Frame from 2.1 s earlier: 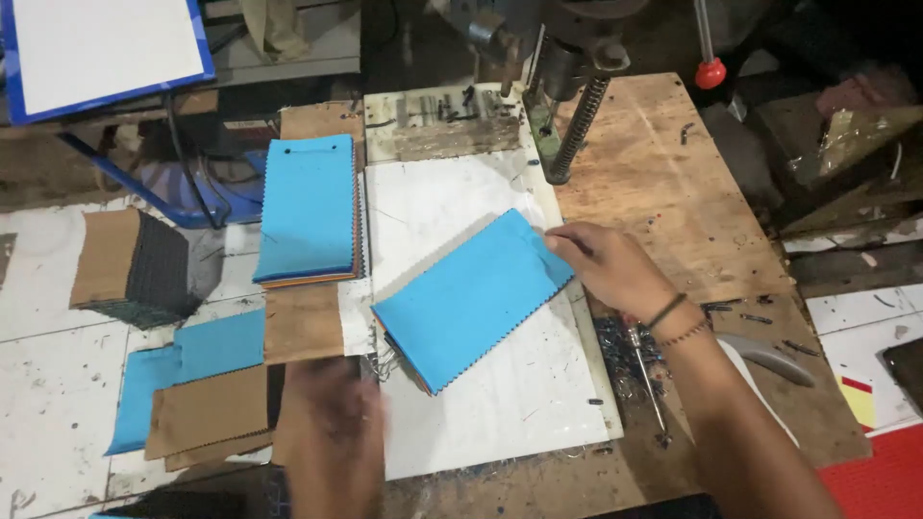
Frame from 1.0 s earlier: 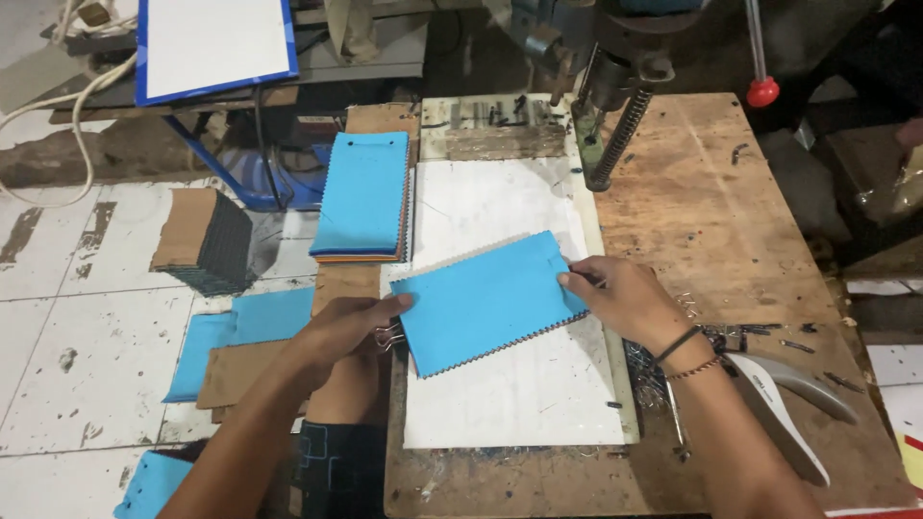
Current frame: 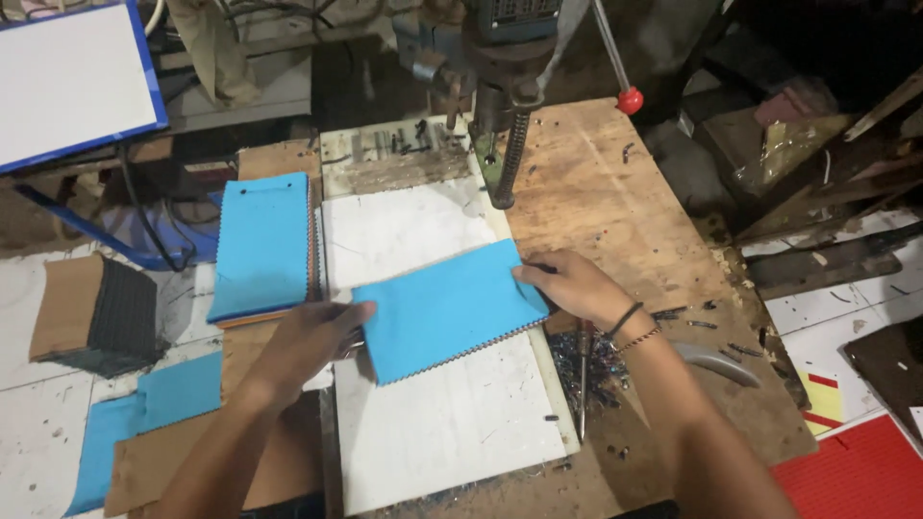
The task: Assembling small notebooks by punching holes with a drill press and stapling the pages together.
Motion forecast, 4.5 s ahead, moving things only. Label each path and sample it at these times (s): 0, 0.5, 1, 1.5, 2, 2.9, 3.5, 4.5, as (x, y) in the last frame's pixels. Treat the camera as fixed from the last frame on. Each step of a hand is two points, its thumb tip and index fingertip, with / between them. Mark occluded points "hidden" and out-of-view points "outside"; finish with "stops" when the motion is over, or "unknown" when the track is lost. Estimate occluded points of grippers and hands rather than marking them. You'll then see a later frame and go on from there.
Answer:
clipped stack of blue zigzag-edged sheets: (448, 310) (430, 225) (427, 213) (436, 209) (434, 205) (433, 205) (432, 203) (429, 211)
drill press feed handle with red knobs: (611, 46) (611, 46) (611, 46) (611, 46) (611, 46) (611, 46) (611, 46) outside
left hand: (372, 305)/(358, 314) (365, 205)/(344, 215) (364, 186)/(341, 202) (378, 197)/(343, 171) (381, 254)/(380, 225) (378, 258)/(376, 231) stops
right hand: (512, 270)/(518, 268) (509, 197)/(506, 192) (501, 184)/(504, 186) (502, 183)/(502, 184) (508, 184)/(503, 185) (514, 185)/(508, 181) (515, 180)/(507, 190) outside

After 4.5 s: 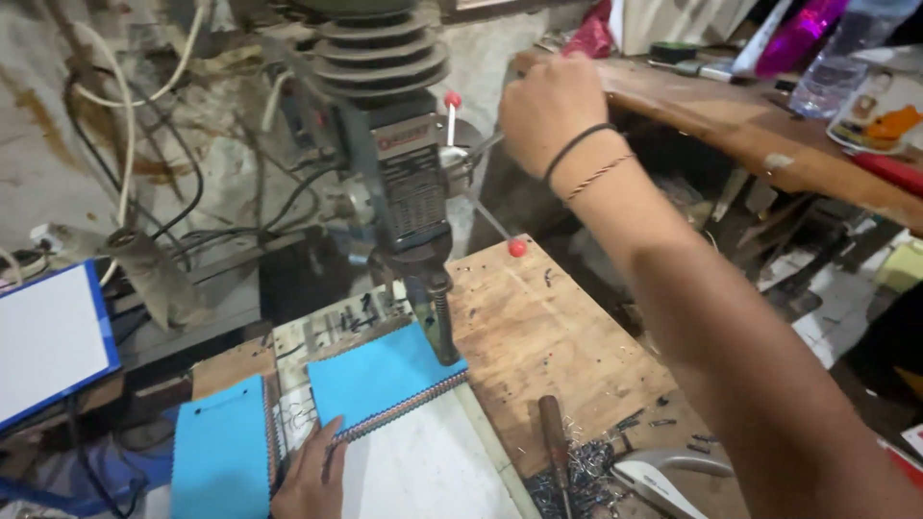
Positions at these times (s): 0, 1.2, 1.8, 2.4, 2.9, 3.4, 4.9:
drill press feed handle with red knobs: (482, 150) (487, 109) (510, 119) (513, 131) (505, 135) (496, 146) (507, 153)
left hand: (340, 444)/(338, 418) (367, 445)/(331, 417) (425, 406)/(394, 345) stops
right hand: (518, 108)/(521, 122) (485, 17)/(488, 37) (535, 44)/(566, 79) (521, 109)/(547, 155) (492, 120)/(537, 153) (486, 134)/(543, 148) (546, 112)/(564, 146)

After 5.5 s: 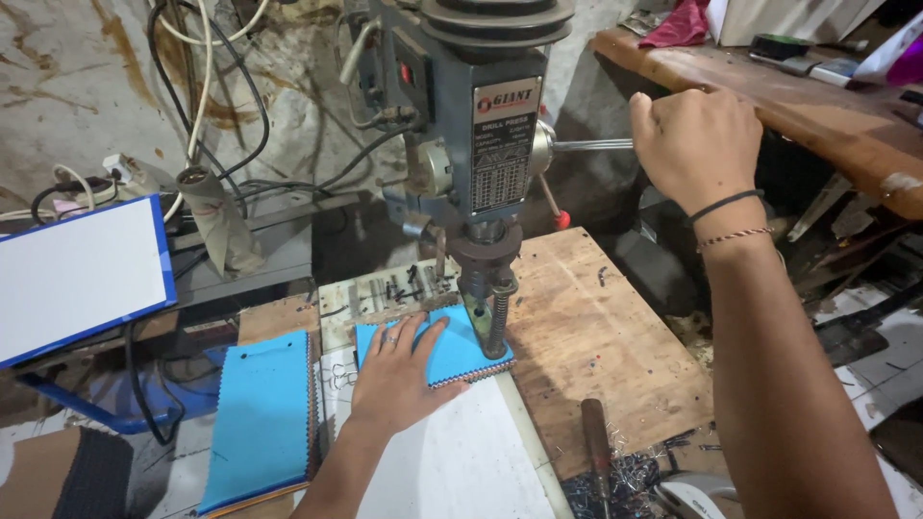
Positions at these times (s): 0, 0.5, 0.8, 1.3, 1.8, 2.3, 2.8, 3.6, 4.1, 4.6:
drill press feed handle with red knobs: (588, 146) (590, 149) (591, 152) (593, 154) (591, 156) (592, 159) (598, 161) (595, 166) (592, 171) (593, 174)
right hand: (644, 95)/(673, 157) (647, 104)/(674, 167) (649, 110)/(677, 172) (652, 114)/(670, 179) (654, 118)/(669, 182) (656, 122)/(669, 191) (657, 125)/(670, 177) (652, 135)/(677, 203) (587, 183)/(645, 225) (596, 181)/(658, 226)

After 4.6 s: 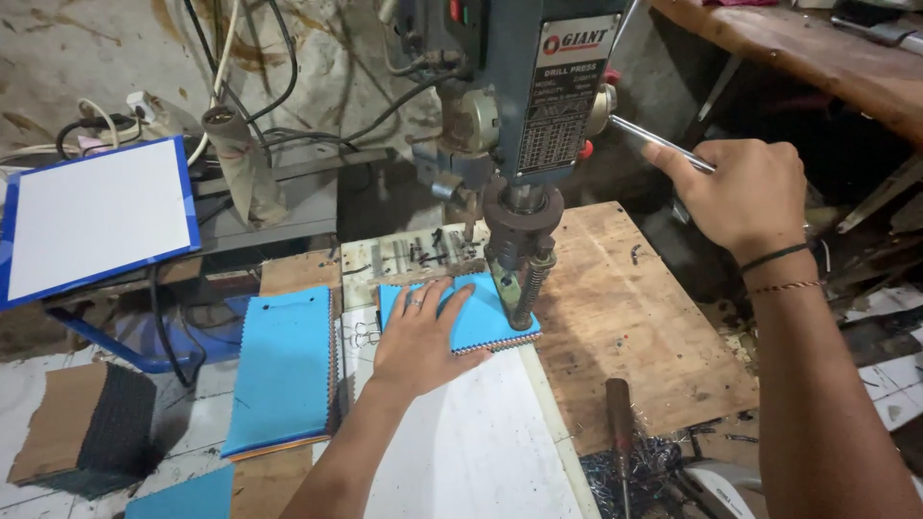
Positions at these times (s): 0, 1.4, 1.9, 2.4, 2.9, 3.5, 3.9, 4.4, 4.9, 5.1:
right hand: (653, 146)/(717, 201) (650, 151)/(698, 203) (649, 156)/(697, 212) (629, 175)/(691, 207) (651, 175)/(656, 206) stops

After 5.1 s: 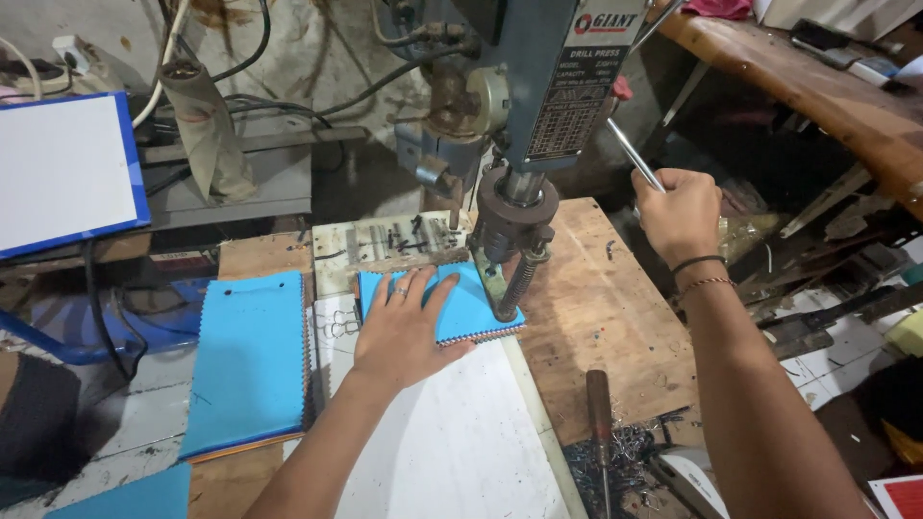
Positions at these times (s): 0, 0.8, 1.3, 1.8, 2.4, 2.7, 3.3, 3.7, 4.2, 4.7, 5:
drill press feed handle with red knobs: (633, 153) (634, 156) (631, 157) (629, 157) (626, 157) (626, 158) (621, 158) (617, 158) (615, 157) (618, 161) (624, 158)
left hand: (471, 345)/(453, 279) (471, 345)/(453, 277) (471, 345)/(453, 277) (471, 345)/(454, 276) (470, 345)/(454, 277) (469, 345)/(453, 277) (469, 346)/(453, 278) (470, 347)/(453, 279) (484, 342)/(454, 274) (301, 202)/(272, 183) (256, 144)/(157, 112)
right hand: (642, 174)/(641, 202) (642, 178)/(641, 202) (643, 176)/(639, 205) (640, 176)/(638, 207) (636, 175)/(634, 205) (634, 177)/(631, 206) (616, 187)/(615, 215) (606, 191)/(608, 222) (608, 185)/(620, 222) (611, 186)/(610, 213) (612, 179)/(618, 210)

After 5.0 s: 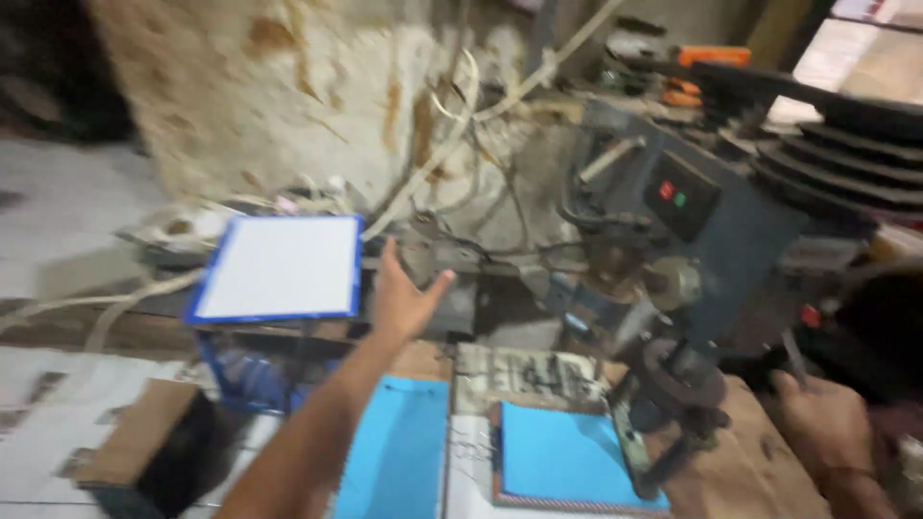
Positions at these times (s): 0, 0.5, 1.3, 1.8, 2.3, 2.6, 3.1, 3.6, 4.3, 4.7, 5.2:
grey-green cloth-wrapped roll: (418, 252) (508, 323) (637, 442) (648, 439) (649, 438) (648, 434) (650, 427) (651, 433) (651, 430) (645, 415) (548, 327)
left hand: (450, 275)/(389, 240) (514, 376)/(492, 327) (643, 478)/(611, 400) (656, 472)/(624, 405) (658, 467)/(622, 395) (653, 464)/(623, 392) (660, 454)/(626, 392) (660, 462)/(626, 400) (663, 460)/(628, 389) (645, 450)/(633, 408) (552, 343)/(539, 318)
right hand: (779, 372)/(782, 407) (778, 383)/(772, 401) (791, 389)/(822, 417) (788, 383)/(817, 419) (788, 386)/(820, 418) (790, 388)/(823, 419) (787, 385)/(820, 418) (789, 386)/(821, 417) (786, 384)/(817, 418) (789, 385)/(810, 417) (780, 384)/(780, 404)

